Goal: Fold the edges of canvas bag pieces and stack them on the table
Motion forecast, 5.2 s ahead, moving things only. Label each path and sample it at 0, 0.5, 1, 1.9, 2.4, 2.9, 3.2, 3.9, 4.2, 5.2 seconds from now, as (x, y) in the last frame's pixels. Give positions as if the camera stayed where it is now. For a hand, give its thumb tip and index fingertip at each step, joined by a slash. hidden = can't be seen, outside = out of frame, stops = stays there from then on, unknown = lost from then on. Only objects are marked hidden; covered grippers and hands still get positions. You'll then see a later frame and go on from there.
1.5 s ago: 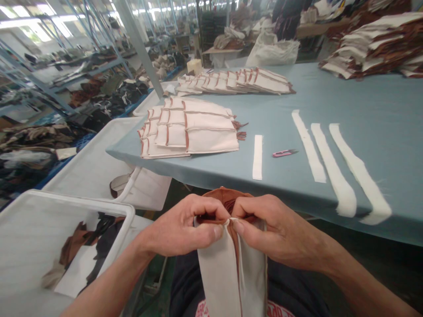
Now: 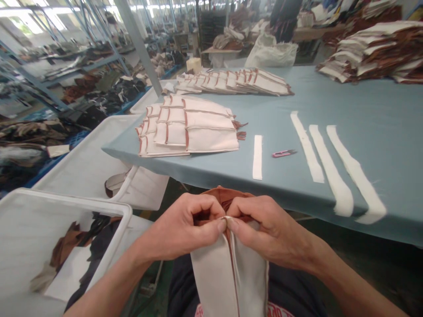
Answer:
cream canvas bag piece with brown lining: (229, 260) (236, 264) (239, 260) (235, 257) (233, 258) (231, 258) (230, 253) (241, 258) (241, 253) (235, 235)
left hand: (226, 225)/(216, 232) (219, 223)/(217, 243) (238, 230)/(239, 237) (234, 224)/(234, 233) (218, 226)/(220, 242) (215, 224)/(227, 228) (228, 197)/(221, 212) (260, 208)/(228, 230) (258, 209)/(230, 231) (226, 205)/(212, 220)
right hand: (230, 222)/(239, 236) (243, 230)/(254, 238) (254, 242)/(258, 237) (250, 224)/(256, 237) (241, 219)/(249, 235) (236, 226)/(256, 238) (234, 215)/(251, 234) (245, 219)/(263, 227) (258, 215)/(261, 225) (228, 198)/(230, 201)

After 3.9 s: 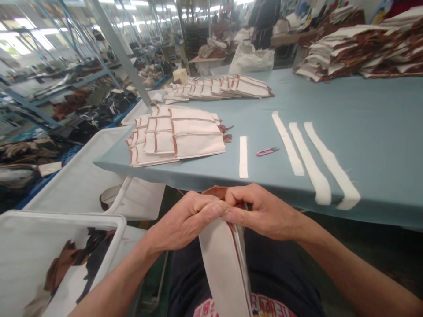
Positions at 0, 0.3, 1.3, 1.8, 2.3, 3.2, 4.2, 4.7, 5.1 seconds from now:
cream canvas bag piece with brown lining: (223, 254) (222, 250) (223, 236) (211, 235) (222, 237) (233, 220) (242, 223) stops
left hand: (227, 204)/(205, 227) (224, 205)/(208, 229) (209, 206)/(197, 221) (203, 215)/(206, 227) (224, 210)/(223, 221) (231, 181)/(231, 175) (239, 177)/(242, 176) (237, 178)/(239, 174) (239, 179)/(235, 174)
right hand: (218, 215)/(237, 221) (222, 210)/(233, 219) (211, 199)/(214, 202) (206, 222)/(213, 228) (233, 227)/(232, 225) (246, 168)/(246, 171) (249, 171)/(246, 175) stops

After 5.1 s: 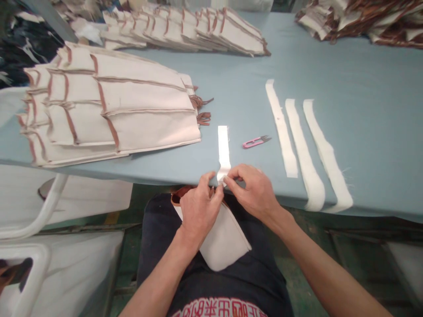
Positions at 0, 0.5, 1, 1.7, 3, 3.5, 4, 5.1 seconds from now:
cream canvas bag piece with brown lining: (220, 232) (220, 232) (220, 232) (220, 232) (220, 232) (220, 232) (220, 232) (215, 284)
short white fabric strip: (223, 153) (222, 149) (222, 165) (219, 171) (254, 94) (262, 34) (221, 79) (202, 268)
stack of short white fabric strips: (223, 153) (222, 148) (211, 153) (215, 158) (226, 159) (220, 162) (220, 168) (220, 168)
left hand: (217, 185)/(212, 175) (220, 186)/(221, 183) (219, 188)/(224, 180) (222, 195)/(223, 183) (212, 192)/(219, 180) (211, 195)/(219, 178) (203, 199)/(201, 192) (145, 313)/(191, 272)
right hand: (227, 177)/(230, 181) (230, 173)/(233, 178) (241, 156)/(243, 167) (237, 171)/(241, 179) (268, 34)/(273, 36) outside/(270, 5) outside (248, 264)/(246, 267)

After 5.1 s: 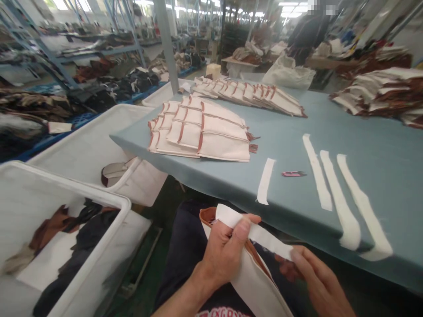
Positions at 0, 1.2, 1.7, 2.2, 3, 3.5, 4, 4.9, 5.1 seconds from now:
cream canvas bag piece with brown lining: (248, 273) (246, 287) (241, 286) (224, 271) (220, 268) (233, 265) (228, 263) (221, 245) (220, 245)
short white fabric strip: (256, 232) (258, 233) (261, 234) (244, 247) (245, 254) (262, 260) (252, 258) (259, 253) (257, 254)
left hand: (246, 219)/(259, 221) (248, 234)/(244, 233) (248, 234)/(247, 248) (219, 231)/(218, 256) (218, 261)/(215, 282) (246, 243)/(240, 270) (243, 243)/(234, 268) (244, 243)/(245, 259) (241, 245)/(245, 254)
right hand: (288, 248)/(281, 261) (257, 217)/(263, 234) (255, 227)/(263, 246) (246, 239)/(248, 260) (243, 246)/(245, 261) (261, 252)/(264, 270) (249, 248)/(253, 263) (248, 240)/(249, 252) (247, 242)/(248, 252)

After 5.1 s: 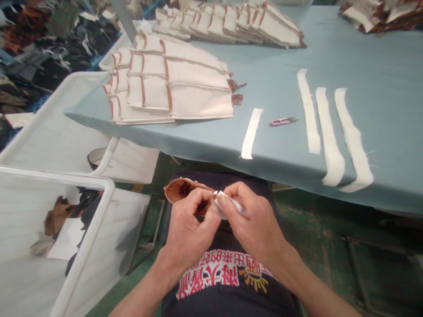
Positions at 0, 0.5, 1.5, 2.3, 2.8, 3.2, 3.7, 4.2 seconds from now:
cream canvas bag piece with brown lining: (210, 204) (210, 216) (215, 218) (207, 211) (202, 219) (199, 226) (201, 235) (196, 229)
short white fabric strip: (233, 207) (224, 218) (231, 225) (214, 210) (219, 231) (209, 234) (199, 242) (198, 236)
left hand: (215, 202)/(220, 209) (210, 210)/(218, 217) (219, 208)/(218, 214) (203, 194)/(204, 201) (206, 189)/(206, 198) (197, 192)/(196, 202) (198, 193)/(189, 205) (203, 191)/(194, 200)
right hand: (222, 197)/(225, 207) (218, 205)/(227, 216) (215, 206)/(229, 216) (212, 206)/(214, 210) (226, 248)/(238, 273) unknown

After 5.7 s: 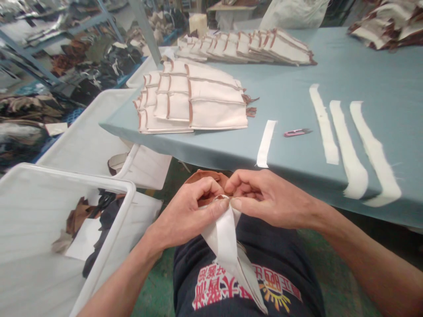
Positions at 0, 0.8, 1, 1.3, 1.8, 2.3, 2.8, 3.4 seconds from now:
cream canvas bag piece with brown lining: (223, 233) (248, 227) (244, 226) (236, 225) (231, 228) (232, 226) (255, 240) (275, 249)
short white fabric strip: (227, 240) (248, 235) (249, 237) (249, 237) (240, 244) (251, 256) (262, 262) (269, 266)
left hand: (227, 200)/(218, 207) (232, 203)/(247, 197) (229, 207)/(247, 203) (233, 196)/(226, 223) (239, 219)/(225, 227) (241, 223)/(218, 238) (262, 240)/(232, 246) (273, 239)/(240, 240)
right hand: (234, 202)/(229, 200) (253, 205)/(251, 210) (250, 203)/(251, 209) (248, 207)/(247, 218) (242, 212)/(245, 224) (235, 210)/(256, 230) (259, 204)/(258, 233) (257, 226)/(272, 241)

